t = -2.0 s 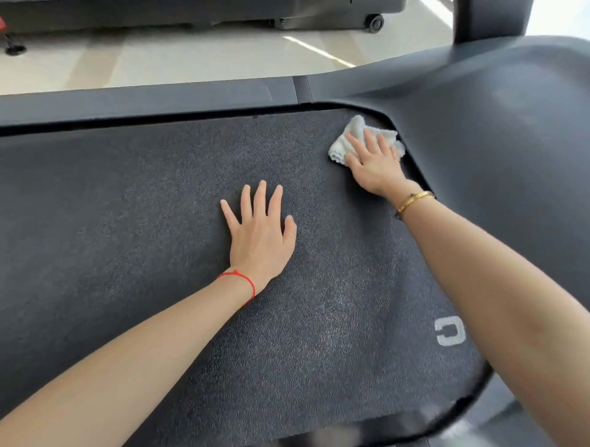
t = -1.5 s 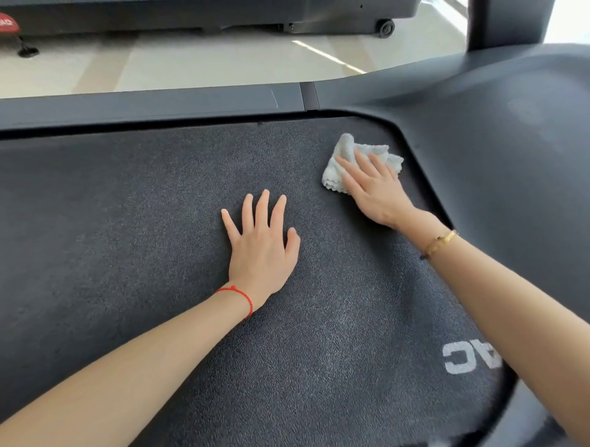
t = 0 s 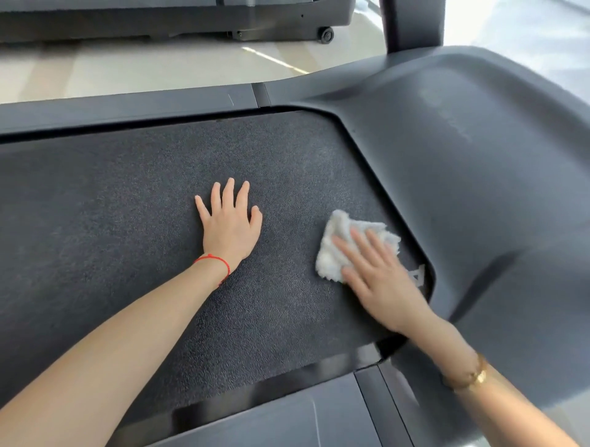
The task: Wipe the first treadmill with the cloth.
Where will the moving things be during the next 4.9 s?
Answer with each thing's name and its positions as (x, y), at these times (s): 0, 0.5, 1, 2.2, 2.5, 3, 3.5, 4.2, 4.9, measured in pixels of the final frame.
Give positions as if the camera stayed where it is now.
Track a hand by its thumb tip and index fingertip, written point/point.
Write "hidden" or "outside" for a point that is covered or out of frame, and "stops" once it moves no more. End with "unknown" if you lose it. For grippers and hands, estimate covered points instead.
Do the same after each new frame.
pale gray and white cloth: (355, 247) (364, 277) (363, 278) (347, 282) (343, 186) (313, 173) (273, 154) (291, 136) (317, 169)
left hand: (253, 207)/(243, 182) (253, 209)/(243, 185) (253, 209)/(243, 184) (252, 208)/(242, 184) (252, 209)/(243, 184) (252, 208)/(242, 183) (253, 207)/(242, 185) (253, 206)/(242, 185) (245, 218)/(237, 190)
right hand: (347, 267)/(340, 235) (356, 298)/(347, 261) (352, 299)/(339, 266) (337, 297)/(321, 264) (329, 192)/(326, 173) (304, 179)/(293, 161) (263, 162)/(251, 146) (280, 144)/(274, 126) (304, 178)/(299, 158)

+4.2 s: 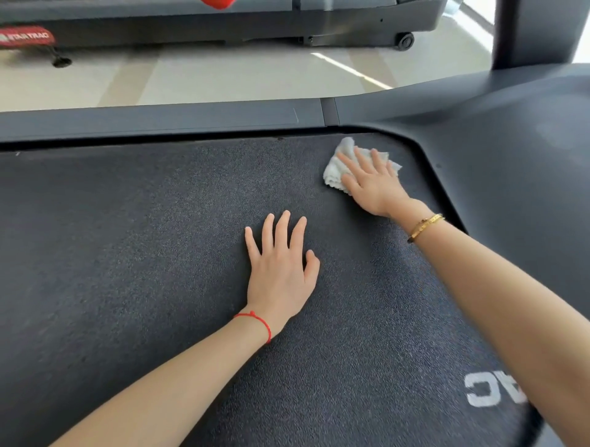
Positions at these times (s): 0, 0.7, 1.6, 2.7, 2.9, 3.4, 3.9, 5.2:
pale gray and white cloth: (360, 167) (390, 213) (289, 260) (163, 341) (191, 344) (108, 427) (82, 436) outside
left hand: (308, 252)/(298, 221) (297, 264)/(292, 228) (201, 295)/(205, 254) (105, 305)/(109, 264) (95, 313)/(102, 271) (87, 321)/(94, 280) (58, 336)/(69, 296) outside
right hand: (347, 175)/(341, 153) (371, 222)/(368, 196) (270, 273)/(259, 243) (135, 359)/(143, 314) (174, 359)/(172, 315) outside/(82, 397) outside/(45, 415) outside

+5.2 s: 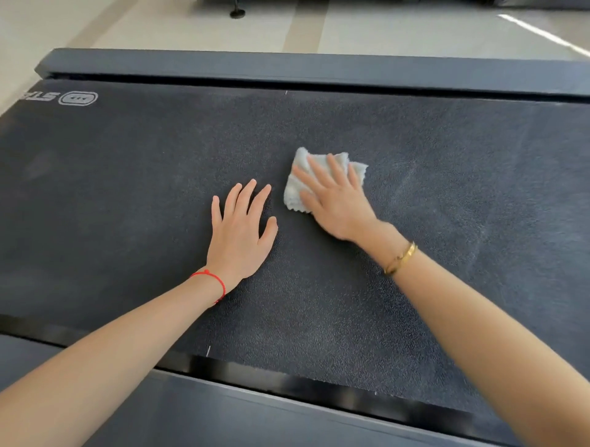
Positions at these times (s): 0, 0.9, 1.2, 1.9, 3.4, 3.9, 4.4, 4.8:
pale gray and white cloth: (324, 181) (377, 235) (296, 291) (293, 329) (231, 211) (266, 104) (262, 119) (236, 154)
left hand: (269, 218)/(264, 186) (261, 227)/(259, 193) (246, 251)/(248, 217) (243, 254)/(246, 220) (174, 224)/(170, 190) (162, 196)/(155, 167) stops
right hand: (308, 189)/(301, 163) (358, 243)/(359, 211) (275, 303)/(274, 262) (272, 347)/(265, 303) (215, 227)/(206, 197) (248, 111)/(252, 94) (250, 128)/(246, 106) (218, 163)/(219, 140)

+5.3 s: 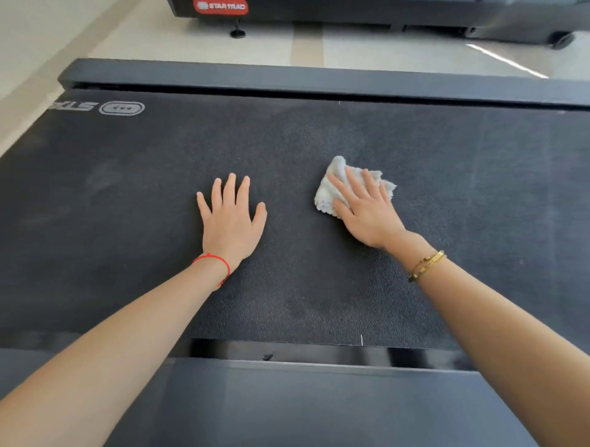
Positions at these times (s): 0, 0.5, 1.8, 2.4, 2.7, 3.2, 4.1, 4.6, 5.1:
pale gray and white cloth: (352, 189) (319, 251) (241, 247) (243, 179) (264, 160) (270, 101) (228, 171) (237, 131) (149, 143)
left hand: (258, 203)/(242, 177) (258, 205)/(243, 178) (178, 221)/(173, 192) (178, 223)/(171, 193) (177, 216)/(168, 184) (171, 185)/(161, 158) (169, 189)/(164, 163) (124, 197)/(123, 171) (86, 204)/(87, 174)
right hand: (338, 199)/(332, 173) (307, 266)/(294, 232) (226, 260)/(213, 231) (228, 190)/(220, 168) (254, 171)/(245, 146) (252, 107)/(254, 91) (218, 184)/(205, 159) (221, 139)/(220, 121) (140, 152)/(128, 131)

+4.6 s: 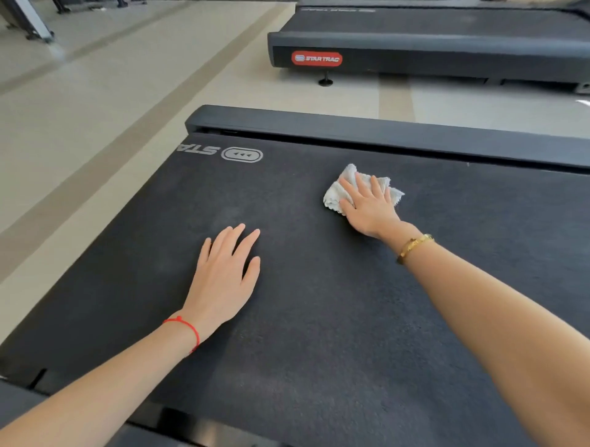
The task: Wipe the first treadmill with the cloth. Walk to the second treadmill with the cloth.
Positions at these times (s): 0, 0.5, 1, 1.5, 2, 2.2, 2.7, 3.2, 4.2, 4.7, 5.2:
pale gray and white cloth: (361, 192) (273, 197) (270, 276) (346, 323) (362, 345) (386, 306) (270, 334) (275, 330) (159, 217) hidden hidden
left hand: (254, 256)/(253, 227) (218, 260)/(220, 228) (219, 264)/(221, 233) (217, 282)/(214, 247) (217, 283)/(215, 249) (218, 282)/(216, 249) (216, 285)/(215, 252) (208, 314)/(212, 282) (7, 229)/(26, 204) unknown
right hand: (344, 198)/(342, 179) (264, 206)/(255, 184) (253, 292)/(248, 255) (321, 336)/(326, 292) (342, 365)/(338, 317) (361, 314)/(363, 275) (276, 330)/(291, 280) (285, 335)/(310, 320) (168, 207)/(193, 201) unknown

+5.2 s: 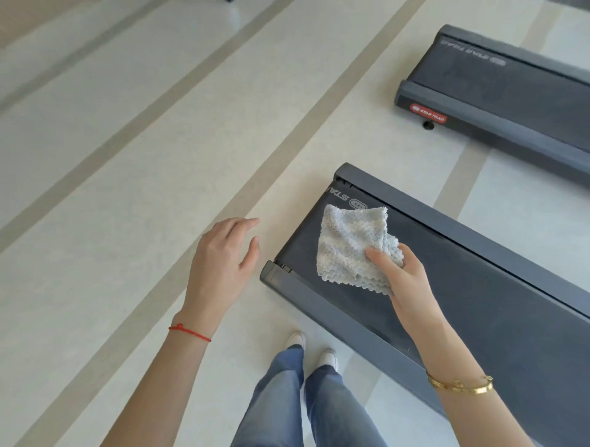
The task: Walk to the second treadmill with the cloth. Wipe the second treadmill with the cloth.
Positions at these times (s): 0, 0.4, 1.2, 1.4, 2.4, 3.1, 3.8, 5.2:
pale gray and white cloth: (357, 249) (377, 272) (224, 189) (159, 157) (224, 4) outside outside outside
left hand: (251, 240)/(254, 224) (247, 279)/(251, 258) (85, 217)/(86, 200) (21, 184)/(25, 169) outside outside outside outside
right hand: (367, 251)/(372, 243) (391, 276)/(395, 263) (229, 189)/(240, 179) (162, 156)/(175, 148) outside/(237, 2) outside outside outside

